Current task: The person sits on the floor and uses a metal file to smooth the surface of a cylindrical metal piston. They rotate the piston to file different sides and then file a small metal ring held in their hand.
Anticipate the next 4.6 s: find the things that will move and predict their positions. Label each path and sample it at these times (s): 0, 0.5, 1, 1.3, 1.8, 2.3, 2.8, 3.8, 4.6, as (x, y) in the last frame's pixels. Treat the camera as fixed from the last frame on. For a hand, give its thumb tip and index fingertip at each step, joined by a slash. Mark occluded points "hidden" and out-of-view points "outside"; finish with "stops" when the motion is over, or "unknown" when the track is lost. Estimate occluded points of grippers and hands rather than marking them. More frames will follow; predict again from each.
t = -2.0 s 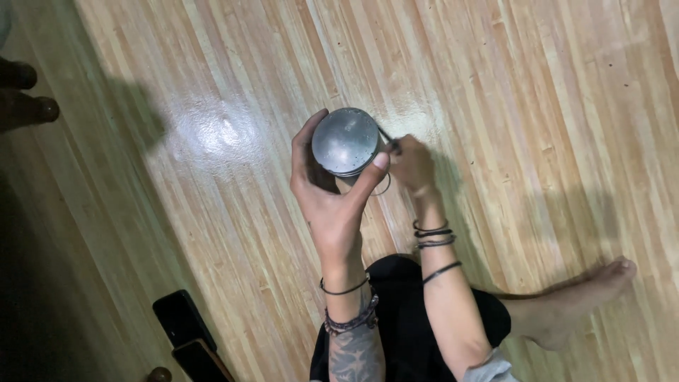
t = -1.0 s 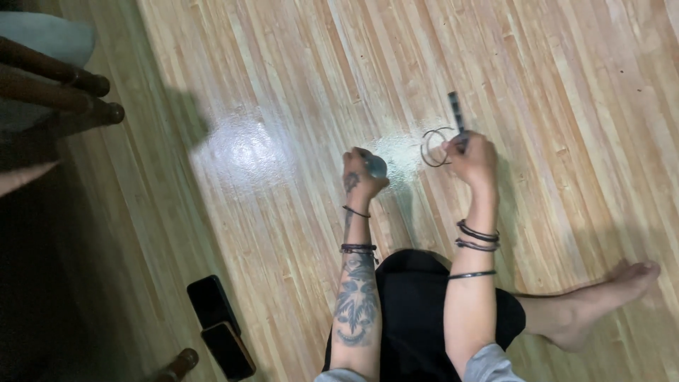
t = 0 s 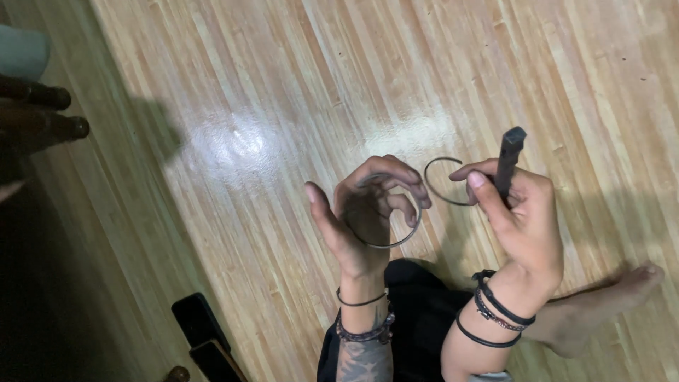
cylindrical metal piston: (355, 197) (355, 197) (355, 197) (355, 197) (355, 197) (355, 197) (355, 197) (355, 197) (378, 178)
long dark metal file: (508, 168) (571, 206) (563, 191) (569, 167) (548, 203) (568, 214) (396, 211) (409, 181) (471, 207)
thin metal piston ring: (450, 181) (467, 222) (458, 214) (431, 211) (435, 198) (442, 203) (364, 178) (348, 170) (358, 182)
thin metal piston ring: (384, 210) hidden hidden hidden hidden hidden (407, 204) stops
left hand: (308, 183)/(414, 188) (422, 177)/(426, 180) (436, 222)/(462, 168) (401, 191)/(439, 175) (403, 192)/(448, 167) (405, 199)/(456, 152) (302, 181)/(369, 144) (305, 177)/(360, 139) (315, 178)/(374, 143)
right hand: (472, 173)/(456, 180) (517, 207)/(486, 214) (500, 199)/(471, 205) (493, 153)/(496, 192) (491, 188)/(475, 163) (515, 194)/(494, 164) (381, 231)/(380, 236) (407, 190)/(421, 200) (376, 184)/(376, 170)

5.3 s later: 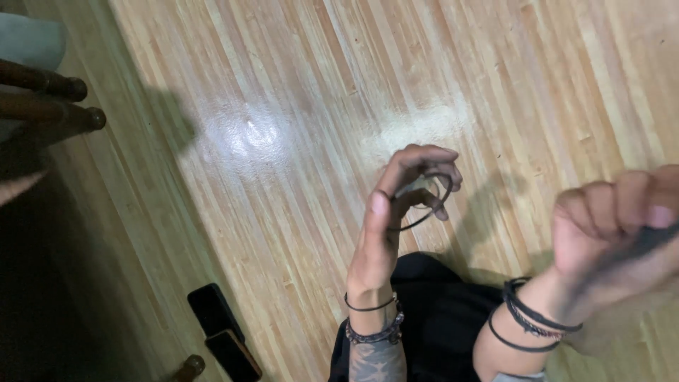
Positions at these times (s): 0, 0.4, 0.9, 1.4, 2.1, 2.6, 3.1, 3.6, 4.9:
long dark metal file: (631, 250) (567, 203) (594, 211) (584, 222) (594, 223) (592, 225) (596, 223) (578, 225) (580, 213)
thin metal piston ring: (417, 202) (410, 214) (439, 233) (437, 226) (442, 220) (434, 217) (432, 214) (446, 216) (451, 211)
left hand: (379, 193)/(452, 164) (346, 217)/(428, 189) (395, 257)/(457, 214) (404, 236)/(458, 203) (399, 222)/(464, 201) (395, 210)/(454, 202) (389, 193)/(453, 194) (406, 196)/(469, 196) (416, 208)/(470, 192)
right hand: (674, 202)/(660, 227) (568, 208)/(531, 193) (573, 210)/(548, 210) (565, 215)/(548, 214) (584, 226)/(560, 212) (571, 222)/(546, 223) (601, 230)/(571, 226) (546, 239)/(526, 234) (568, 210)/(547, 217)

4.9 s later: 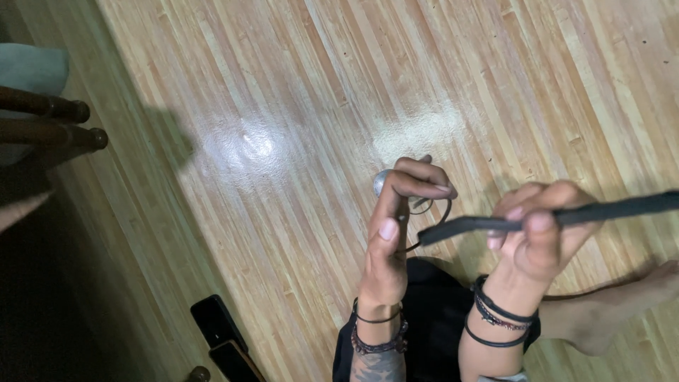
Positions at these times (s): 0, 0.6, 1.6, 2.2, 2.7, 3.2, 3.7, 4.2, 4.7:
long dark metal file: (554, 218) (555, 217) (555, 224) (552, 252) (548, 261) (548, 272) (550, 258) (554, 236) (557, 220)
thin metal piston ring: (423, 222) (428, 220) (429, 233) (426, 239) (416, 238) (429, 237) (424, 233) (425, 238) (434, 244)
left hand: (388, 220)/(442, 203) (403, 239)/(439, 198) (430, 281)/(433, 223) (429, 311)/(419, 229) (422, 310)/(408, 232) (439, 315)/(422, 233) (435, 302)/(419, 222) (429, 311)/(422, 220) (443, 316)/(437, 222)
right hand: (541, 215)/(524, 222) (537, 205)/(521, 218) (530, 226)/(515, 226) (537, 250)/(523, 255) (534, 263)/(525, 260) (553, 277)/(529, 271) (538, 256)/(526, 253) (531, 240)/(525, 234) (537, 225)/(527, 216)

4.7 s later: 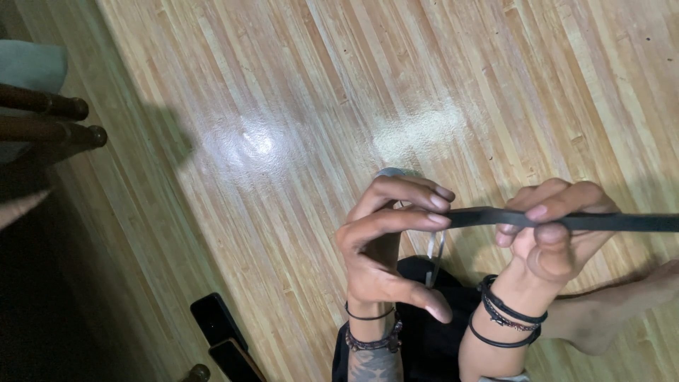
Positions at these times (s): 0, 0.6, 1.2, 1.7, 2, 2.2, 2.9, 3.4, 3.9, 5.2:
long dark metal file: (562, 221) (561, 232) (563, 231) (556, 248) (557, 256) (556, 248) (548, 239) (546, 239) (549, 246) (555, 243)
thin metal piston ring: (436, 245) (427, 244) (429, 248) (430, 246) (438, 245) (442, 246) (423, 236) (419, 226) (424, 227) (426, 236)
left hand: (445, 319)/(440, 223) (431, 321)/(426, 225) (429, 326)/(429, 232) (434, 327)/(430, 233) (457, 313)/(443, 223) (460, 314)/(449, 221) (430, 311)/(420, 213) (420, 283)/(412, 187) (417, 273)/(429, 188) (433, 287)/(429, 206)
right hand: (541, 225)/(531, 216) (544, 238)/(530, 232) (540, 238)/(529, 228) (537, 252)/(518, 249) (550, 263)/(524, 257) (564, 258)/(528, 253) (527, 231)/(511, 240) (504, 230)/(512, 218) (514, 245)/(521, 232) (530, 231)/(522, 227)

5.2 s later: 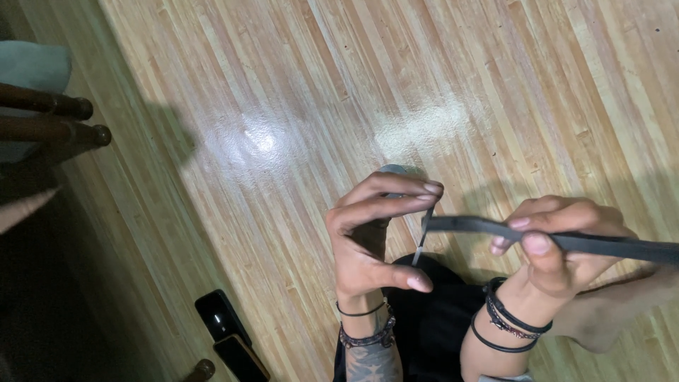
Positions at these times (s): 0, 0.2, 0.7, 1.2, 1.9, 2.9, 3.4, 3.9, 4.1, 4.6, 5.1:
long dark metal file: (556, 241) (556, 238) (550, 229) (532, 249) (545, 257) (551, 258) (545, 271) (549, 261) stops
thin metal piston ring: (422, 235) (421, 235) (421, 236) (432, 254) (427, 252) (421, 248) stops
left hand: (429, 286)/(426, 204) (423, 288)/(426, 205) (421, 294)/(421, 210) (436, 318)/(431, 233) (444, 310)/(432, 232) (437, 307)/(424, 231) (430, 312)/(419, 236) (422, 316)/(417, 230) (419, 312)/(417, 225) (422, 310)/(418, 226) (420, 316)/(418, 230)
right hand: (530, 228)/(523, 225) (531, 226)/(524, 223) (518, 221)/(508, 231) (481, 255)/(478, 240) (520, 257)/(508, 250) (530, 252)/(525, 253) (517, 268)/(513, 265) (514, 258)/(518, 250) (515, 254)/(523, 250) (518, 247)/(519, 248) (517, 253)/(519, 251)

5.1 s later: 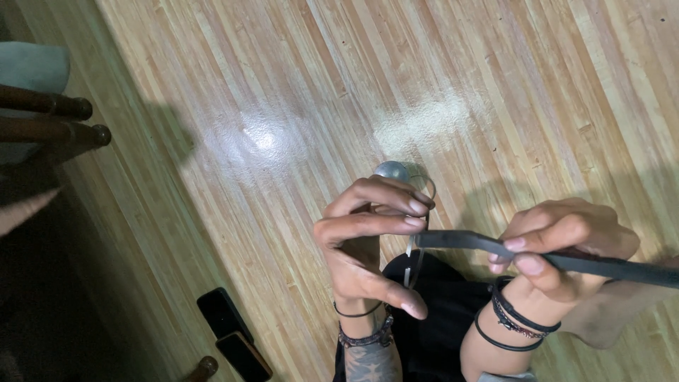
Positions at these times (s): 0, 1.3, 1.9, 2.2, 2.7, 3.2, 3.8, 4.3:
thin metal piston ring: (415, 250) (423, 249) (420, 246) (414, 252) (421, 239) (429, 243) (425, 247) (423, 242)
left hand: (418, 316)/(416, 229) (436, 314)/(425, 229) (431, 307)/(421, 226) (420, 319)/(415, 232) (419, 301)/(424, 213) (429, 301)/(439, 210) (424, 305)/(434, 215) (438, 299)/(425, 217)
right hand: (517, 252)/(520, 249) (526, 253)/(528, 261) (520, 249)/(522, 259) (511, 251)/(515, 243) (522, 250)/(526, 240) (531, 281)/(540, 268) (524, 258)/(539, 253) (527, 251)/(514, 237)

